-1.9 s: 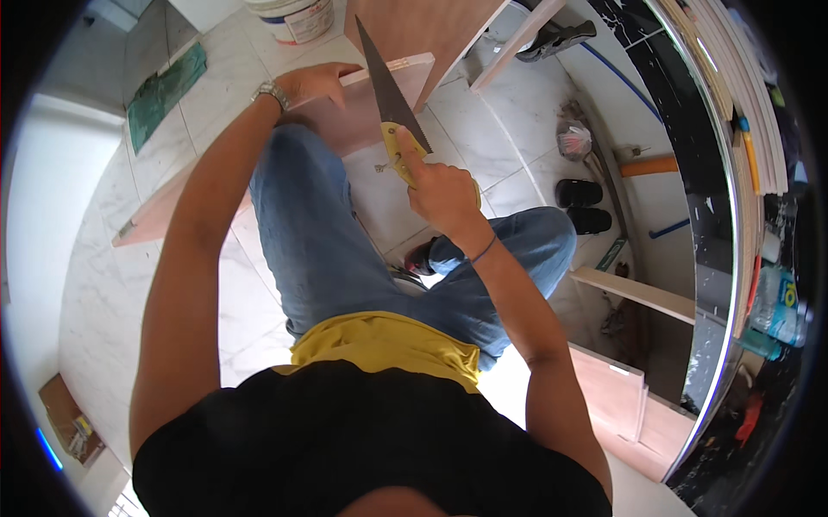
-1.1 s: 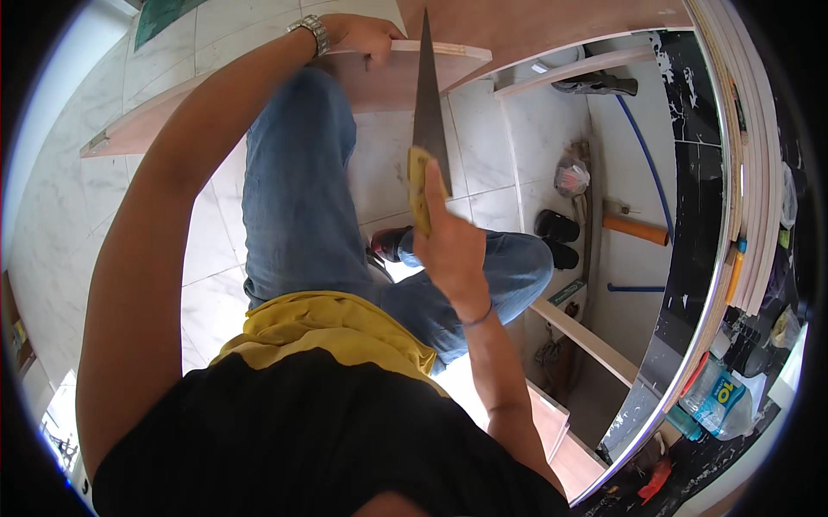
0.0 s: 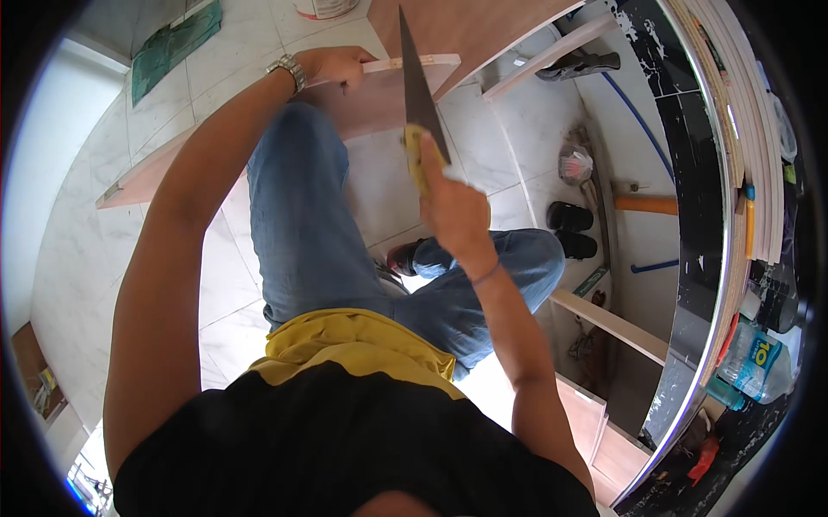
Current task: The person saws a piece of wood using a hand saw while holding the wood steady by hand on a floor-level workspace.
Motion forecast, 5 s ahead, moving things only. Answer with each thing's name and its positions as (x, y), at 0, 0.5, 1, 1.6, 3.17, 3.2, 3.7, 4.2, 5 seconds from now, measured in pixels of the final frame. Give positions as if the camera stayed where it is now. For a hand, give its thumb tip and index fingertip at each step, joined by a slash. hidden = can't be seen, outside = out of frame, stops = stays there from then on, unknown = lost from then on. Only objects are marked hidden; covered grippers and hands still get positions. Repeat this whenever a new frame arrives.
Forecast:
hand saw with yellow handle: (422, 119) (408, 124) (412, 179) (412, 127) (412, 122) (415, 140) (418, 107) (419, 130) (415, 119)
left hand: (349, 92)/(375, 80) (347, 90)/(361, 68) (348, 90)/(369, 74) (351, 79)/(371, 68) stops
right hand: (431, 194)/(430, 133) (417, 207)/(415, 145) (418, 251)/(423, 188) (423, 199)/(420, 143) (424, 201)/(419, 139) (430, 218)/(424, 156) (437, 179)/(427, 116) (443, 215)/(431, 153) (436, 203)/(427, 141)

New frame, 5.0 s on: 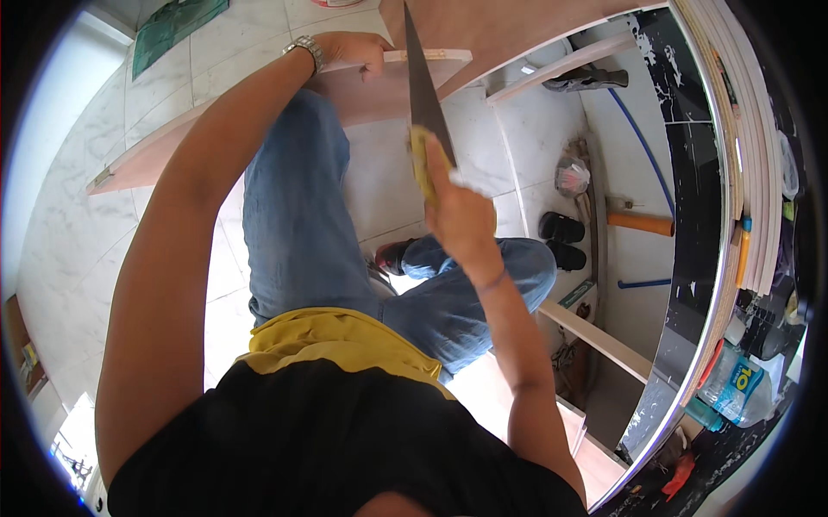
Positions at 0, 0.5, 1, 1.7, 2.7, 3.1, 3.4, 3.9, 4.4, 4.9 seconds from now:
hand saw with yellow handle: (427, 120) (428, 163) (427, 101) (426, 88) (424, 138) (425, 137) (428, 66) (438, 81) (427, 127) (422, 112)
right hand: (437, 207)/(437, 144) (436, 244)/(437, 183) (432, 180)/(439, 112) (432, 164)/(434, 97) (430, 201)/(435, 135) (427, 208)/(435, 143) (424, 136)/(433, 75) (440, 159)/(448, 93) (429, 207)/(436, 145) (424, 204)/(427, 141)

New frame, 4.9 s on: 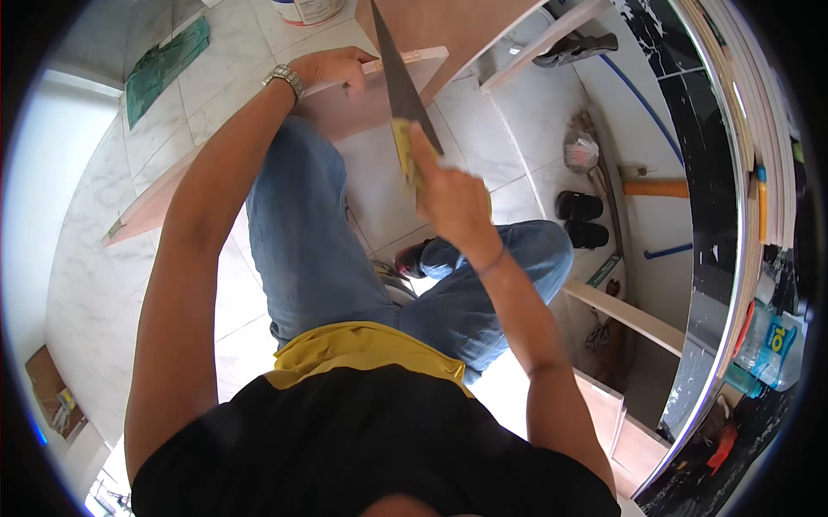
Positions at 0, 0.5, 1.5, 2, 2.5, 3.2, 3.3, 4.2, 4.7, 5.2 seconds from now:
hand saw with yellow handle: (408, 115) (414, 92) (412, 104) (414, 74) (418, 127) (415, 134) (418, 93) (414, 139) (415, 120) (414, 77)
right hand: (426, 206)/(418, 143) (432, 160)/(425, 97) (429, 175)/(423, 109) (424, 145)/(421, 82) (435, 205)/(428, 140) (427, 226)/(425, 159) (427, 160)/(425, 97) (423, 203)/(421, 142) (429, 194)/(424, 133) (421, 145)/(419, 82)

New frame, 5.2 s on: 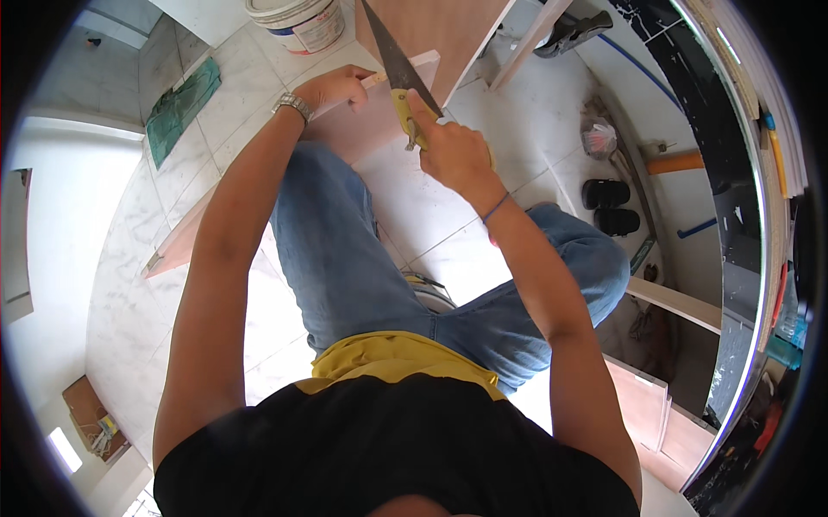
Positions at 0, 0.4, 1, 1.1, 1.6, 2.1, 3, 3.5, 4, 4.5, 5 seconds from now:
hand saw with yellow handle: (408, 88) (399, 79) (407, 95) (406, 101) (418, 123) (405, 84) (417, 136) (408, 86) (408, 104) (418, 146) (413, 114)
long plywood board: (303, 137) (298, 147) (301, 151) (301, 149) (296, 154) (301, 147) (300, 152) (307, 148) stops
left hand: (358, 104)/(379, 87) (358, 95)/(373, 70) (359, 95)/(370, 72) (357, 95)/(374, 73) (353, 102)/(371, 79) (357, 100)/(373, 81) (354, 108)/(371, 86) (360, 106)/(378, 87) (358, 103)/(373, 86) stops
right hand: (428, 152)/(413, 92) (423, 146)/(404, 85) (445, 163)/(417, 100) (443, 165)/(415, 101) (447, 202)/(429, 141) (437, 155)/(419, 96) (446, 212)/(428, 150) (435, 156)/(419, 98) (433, 173)/(419, 112) (442, 207)/(424, 149) (437, 188)/(426, 127)

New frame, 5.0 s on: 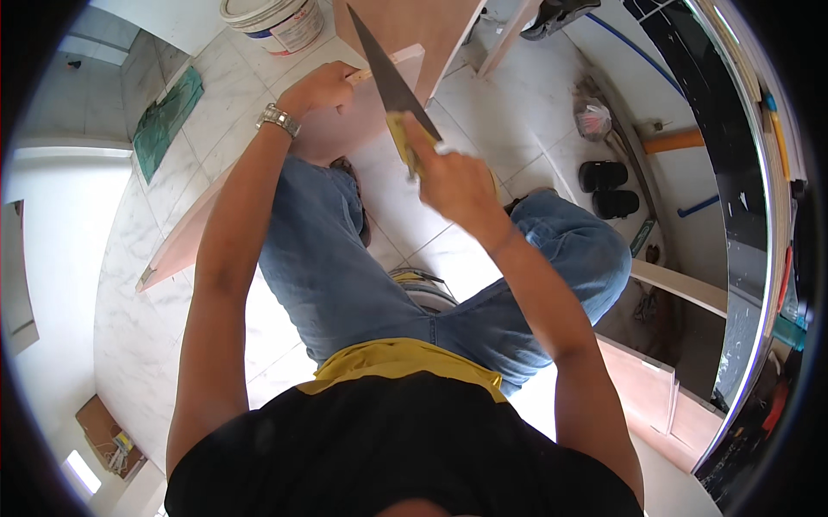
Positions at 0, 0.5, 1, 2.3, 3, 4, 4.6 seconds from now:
hand saw with yellow handle: (402, 109) (401, 95) (409, 140) (429, 141) (419, 127) (449, 57) (404, 41)
long plywood board: (290, 147) (294, 144) (286, 148) (275, 151) (280, 152) (295, 146) (307, 130)
left hand: (345, 105)/(359, 88) (348, 101)/(362, 87) (342, 102)/(356, 86) (322, 124)/(333, 108) (313, 129)/(327, 106) (329, 121)/(343, 103) (396, 17)/(380, 20)
right hand: (432, 184)/(416, 121) (424, 163)/(411, 101) (436, 217)/(418, 152) (449, 175)/(444, 182) (438, 163)/(437, 171) (457, 94)/(458, 90) (418, 69)/(411, 45)

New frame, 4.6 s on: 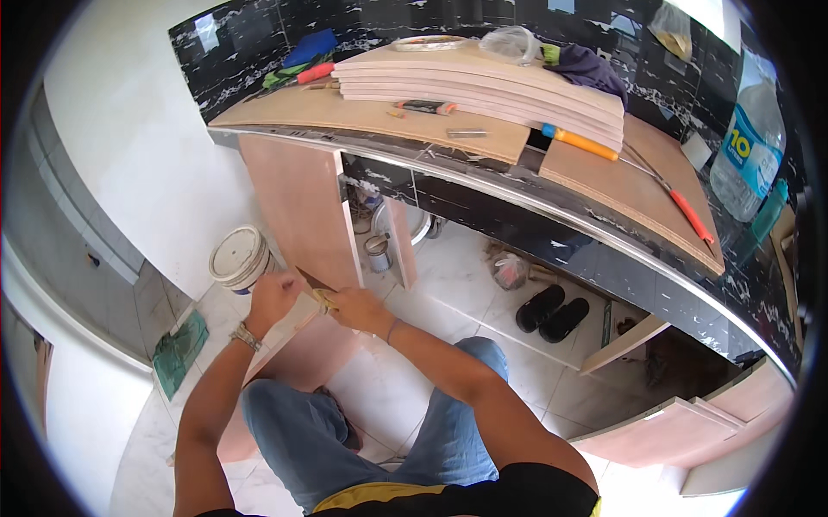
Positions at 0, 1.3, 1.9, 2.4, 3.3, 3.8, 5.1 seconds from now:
hand saw with yellow handle: (321, 292) (324, 289) (329, 291) (326, 291) (339, 291) stops
long plywood board: (278, 362) (280, 361) (288, 362) (280, 359) (274, 371) (268, 376) (266, 382)
small flat metal piece: (466, 133) (474, 131) (475, 132) (476, 134) (318, 314) (317, 318) (313, 319)
left hand: (304, 282)/(298, 284) (460, 129)/(469, 121) (466, 132)/(466, 130) (462, 133)/(464, 126) (312, 321)/(309, 316) (310, 325)/(306, 321) (306, 329)/(302, 320)
right hand: (335, 309)/(326, 293) (338, 303)/(334, 296) (339, 306)/(335, 293) (338, 307)/(331, 291) (344, 302)/(345, 294) stops

